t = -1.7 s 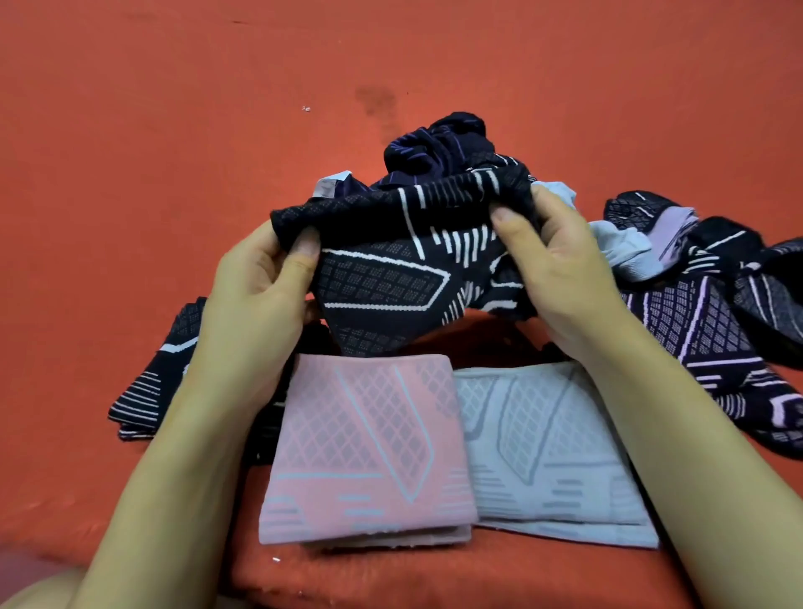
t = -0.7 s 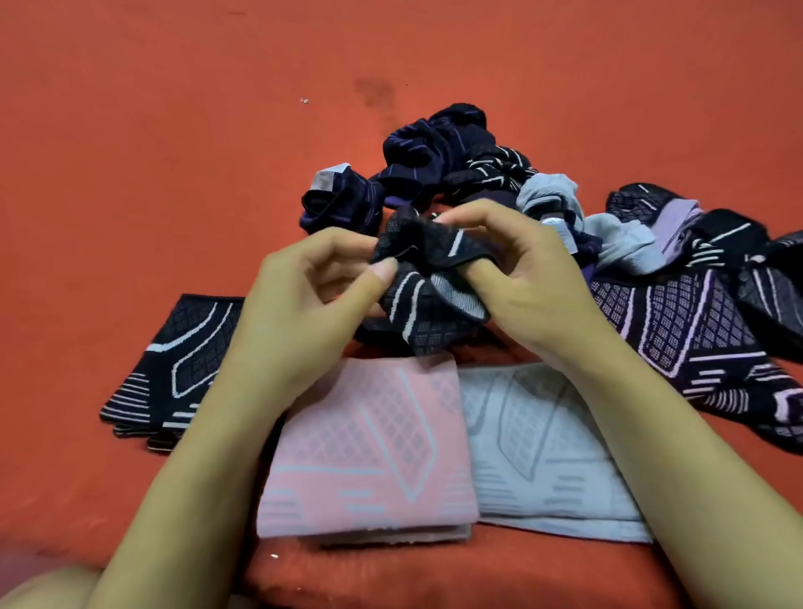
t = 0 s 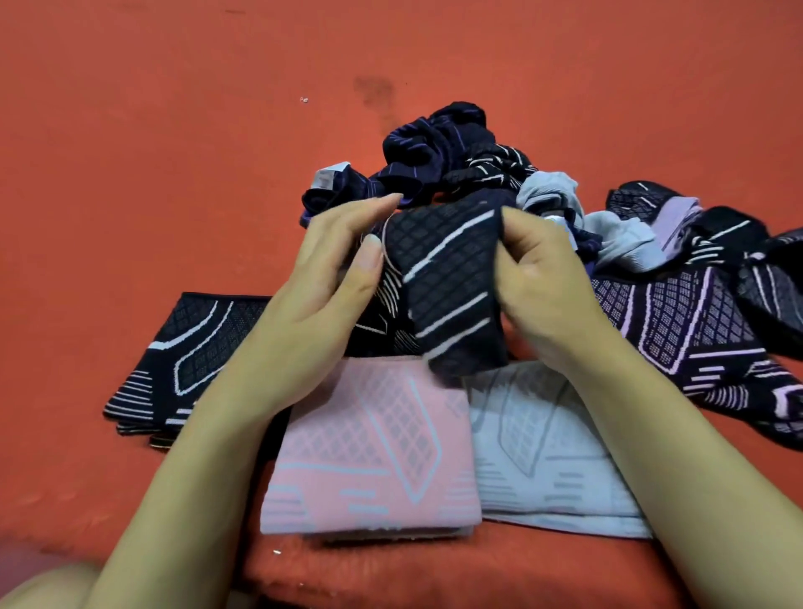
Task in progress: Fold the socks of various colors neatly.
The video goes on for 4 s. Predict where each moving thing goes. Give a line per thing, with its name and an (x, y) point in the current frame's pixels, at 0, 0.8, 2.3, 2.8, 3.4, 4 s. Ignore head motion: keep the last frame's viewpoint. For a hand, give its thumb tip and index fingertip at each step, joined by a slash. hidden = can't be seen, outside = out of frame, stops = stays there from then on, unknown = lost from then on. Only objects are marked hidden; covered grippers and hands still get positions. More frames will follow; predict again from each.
black sock with white pattern: (439, 286) (419, 226) (403, 255) (379, 244) (439, 277) (446, 281)
left hand: (374, 247)/(394, 206) (365, 242)/(353, 209) (369, 241)/(352, 223) (334, 224)/(328, 209) (378, 256)/(388, 203) (397, 266)/(384, 258)
right hand: (454, 234)/(435, 235) (465, 244)/(449, 202) (452, 230)/(450, 188) (454, 231)/(445, 221) (453, 231)/(469, 204) (458, 227)/(460, 189)

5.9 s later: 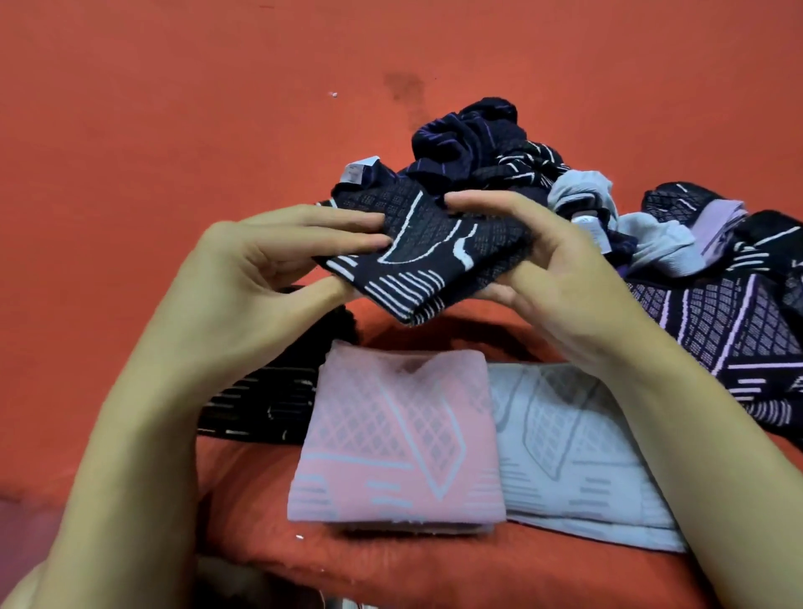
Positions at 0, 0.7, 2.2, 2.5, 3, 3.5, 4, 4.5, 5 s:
black sock with white pattern: (420, 249) (209, 318) (220, 313) stops
black sock with white pattern: hidden (410, 235) (464, 271) (470, 278) (435, 292) (446, 274) (437, 251) (413, 255) (412, 241)
left hand: (365, 281)/(391, 235) (216, 351)/(224, 317) (383, 276)/(390, 264) (393, 287)/(419, 270) (406, 317)/(385, 309) (424, 312)/(389, 303) (353, 226)/(356, 208) (258, 185)/(257, 179) (299, 196)/(315, 179)
right hand: (481, 275)/(455, 212) (303, 271)/(280, 256) (494, 228)/(479, 220) (465, 244)/(455, 238) (440, 293)/(433, 266) (462, 269)/(453, 231) (481, 256)/(499, 246) (535, 243)/(517, 229) (510, 215)/(505, 207)

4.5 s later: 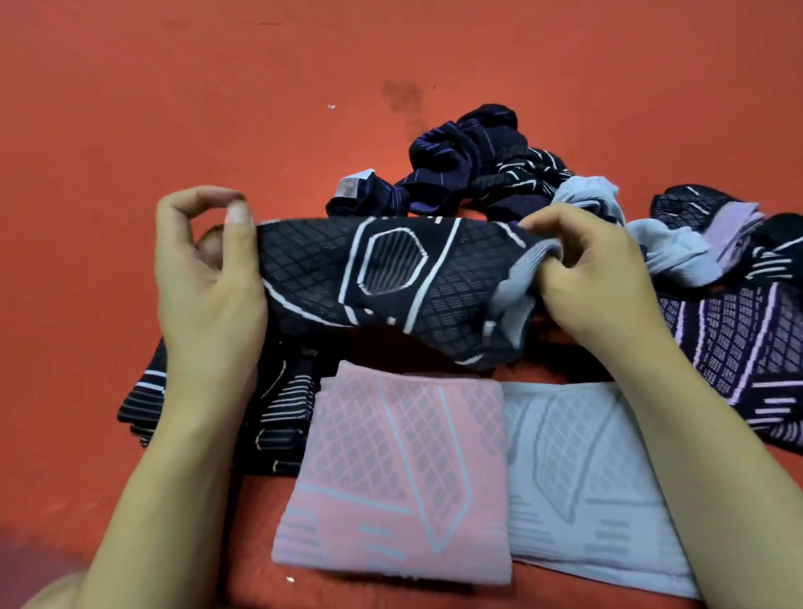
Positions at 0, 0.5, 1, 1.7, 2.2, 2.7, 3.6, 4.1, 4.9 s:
black sock with white pattern: (399, 283) (398, 266) (391, 282) (409, 250) (439, 255) (417, 227) (407, 320) (409, 300) (375, 287)
left hand: (243, 207)/(243, 201) (286, 217)/(302, 199) (317, 228)/(334, 223) (313, 220)/(317, 220) (316, 211)/(324, 260) (311, 225)/(337, 230) (339, 265)/(369, 250) (330, 295)/(385, 266) (343, 253)/(328, 203)
right hand: (536, 255)/(517, 242) (509, 228)/(503, 220) (466, 258)/(488, 305) (524, 207)/(505, 191) (562, 188)/(573, 147) (519, 209)/(472, 193) unknown

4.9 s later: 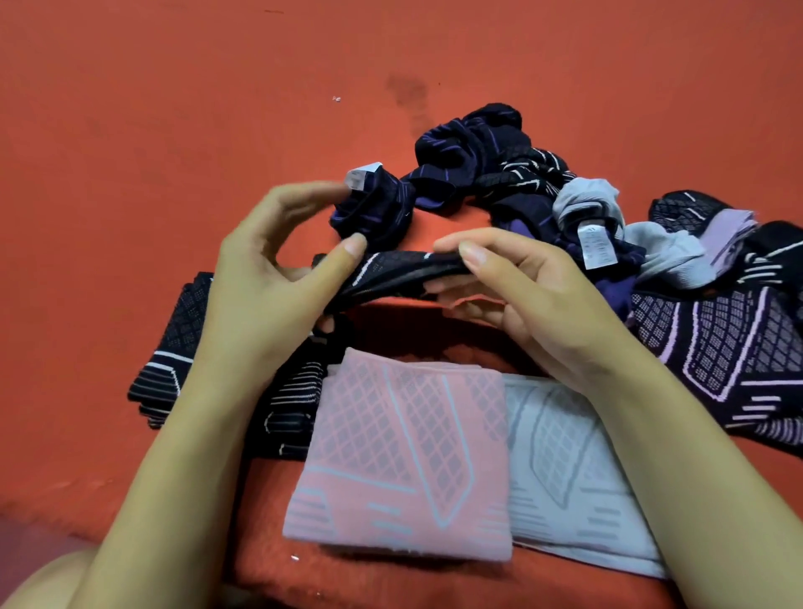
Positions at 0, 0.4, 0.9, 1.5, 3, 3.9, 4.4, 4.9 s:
black sock with white pattern: (391, 274) (418, 270) (388, 264) (233, 338) (285, 345) stops
navy sock with purple pattern: (373, 206) (373, 206) (373, 206) (373, 206) (363, 212) (649, 263) (661, 269) (727, 281)
left hand: (354, 243)/(341, 193) (361, 253)/(368, 236) (323, 207)/(323, 207) (197, 254)/(196, 263) (336, 271)/(331, 284) (666, 237)/(667, 217) (636, 277)/(637, 249) (725, 253)/(693, 240)
right hand: (462, 259)/(437, 253) (468, 243)/(454, 244) (479, 207)/(459, 205) (315, 281)/(315, 286) (369, 200)/(378, 206) (687, 261)/(708, 226) (696, 303)/(700, 246) (739, 286)/(737, 252)

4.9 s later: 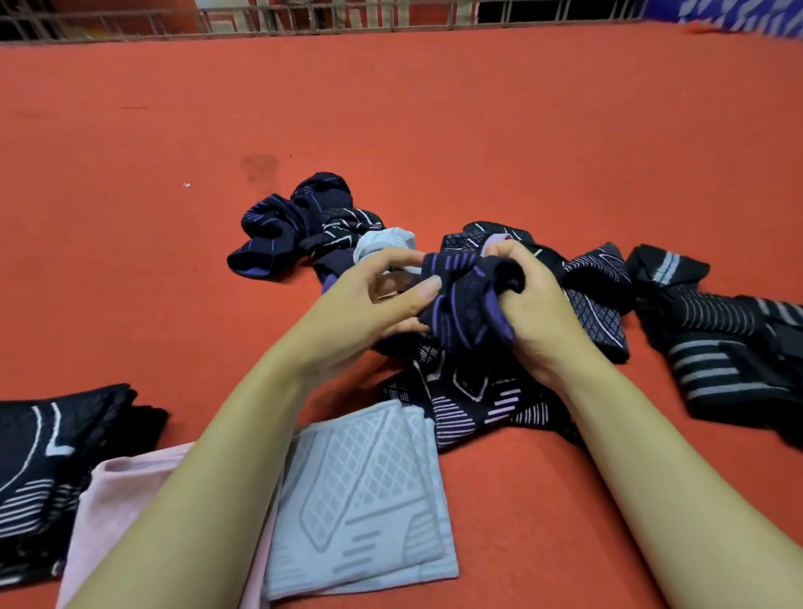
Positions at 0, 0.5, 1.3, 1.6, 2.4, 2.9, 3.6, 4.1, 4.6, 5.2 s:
navy sock with purple pattern: (467, 299) (456, 283) (470, 286) (462, 289) (407, 303) (406, 298) (429, 272) (447, 325) (416, 302) (419, 305)
left hand: (435, 283)/(432, 272) (367, 245)/(377, 245) (394, 260)/(400, 259) (401, 286)/(410, 271) (364, 231)/(362, 227) (344, 231)/(344, 224) (349, 231)/(365, 235) (428, 297)/(444, 312) (384, 239)/(384, 256) (401, 251)/(404, 248)
right hand: (488, 299)/(474, 273) (490, 259)/(474, 257) (510, 259)/(487, 255) (503, 270)/(494, 262) (495, 254)/(491, 247) (506, 282)/(492, 265) (516, 239)/(508, 243) (516, 234)/(502, 227) (473, 257)/(470, 226) (455, 275)/(460, 259)

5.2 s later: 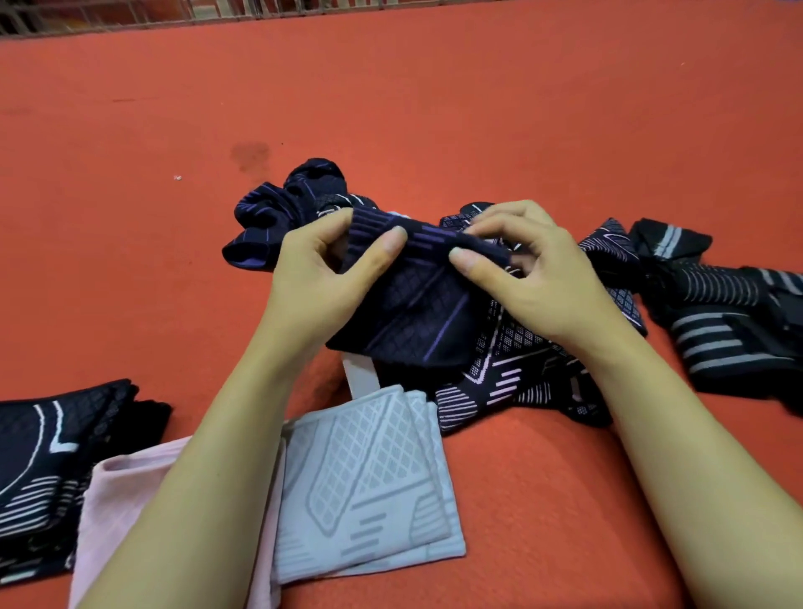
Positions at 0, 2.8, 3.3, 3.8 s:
navy sock with purple pattern: (417, 291) (467, 424) (525, 503) (541, 506)
right hand: (451, 259)/(456, 242) (458, 326)/(435, 334) (490, 391)/(492, 395) (527, 440)/(533, 431)

